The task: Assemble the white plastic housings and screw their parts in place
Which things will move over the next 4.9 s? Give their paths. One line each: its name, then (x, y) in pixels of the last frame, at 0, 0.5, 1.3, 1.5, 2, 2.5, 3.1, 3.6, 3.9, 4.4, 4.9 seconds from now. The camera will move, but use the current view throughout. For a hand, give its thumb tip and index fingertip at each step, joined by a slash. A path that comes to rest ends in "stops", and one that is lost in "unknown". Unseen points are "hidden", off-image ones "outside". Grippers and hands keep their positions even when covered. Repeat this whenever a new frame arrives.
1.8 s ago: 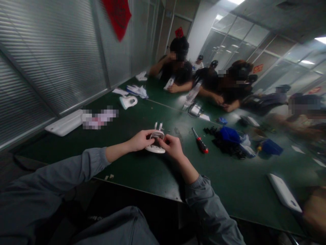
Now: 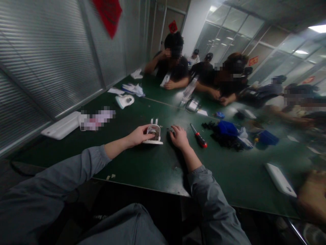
right hand: (171, 132)/(170, 127) (170, 133)/(168, 129) (169, 134)/(169, 134) (169, 134)/(169, 134) (171, 130)/(170, 130) (161, 137)/(159, 135) (157, 135)/(157, 134) (155, 135)/(157, 134) (154, 134)/(156, 130) stops

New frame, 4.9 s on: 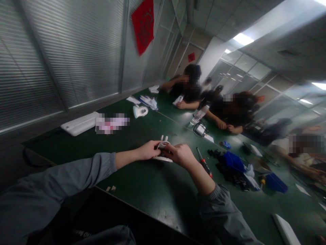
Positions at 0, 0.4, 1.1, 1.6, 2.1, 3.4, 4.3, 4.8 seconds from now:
white plastic housing assembly: (163, 149) (163, 149) (163, 150) (163, 150) (163, 148) (151, 132) (153, 133) (153, 133)
red and black screwdriver: (203, 163) (203, 163) (203, 163) (203, 163) (203, 163) (169, 157) (167, 159) (164, 160)
left hand: (160, 153)/(168, 147) (160, 153)/(168, 147) (161, 155)/(169, 147) (162, 154)/(169, 147) (163, 151)/(168, 145) (152, 132)/(152, 126) (153, 134)/(154, 128) (154, 134)/(155, 128)
right hand: (163, 153)/(165, 148) (163, 153)/(165, 148) (164, 153)/(164, 148) (165, 152)/(164, 148) (176, 164)/(172, 157) (170, 162)/(171, 156) (167, 167)/(171, 153) (164, 170)/(162, 160)

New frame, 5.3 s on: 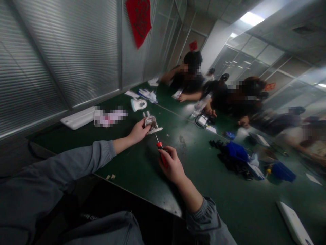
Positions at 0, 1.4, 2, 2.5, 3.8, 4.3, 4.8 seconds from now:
right hand: (161, 159)/(158, 150) (164, 158)/(169, 145) (162, 158)/(166, 148) (163, 158)/(166, 148) (163, 157)/(166, 146) (163, 156)/(165, 145) (166, 155)/(167, 145)

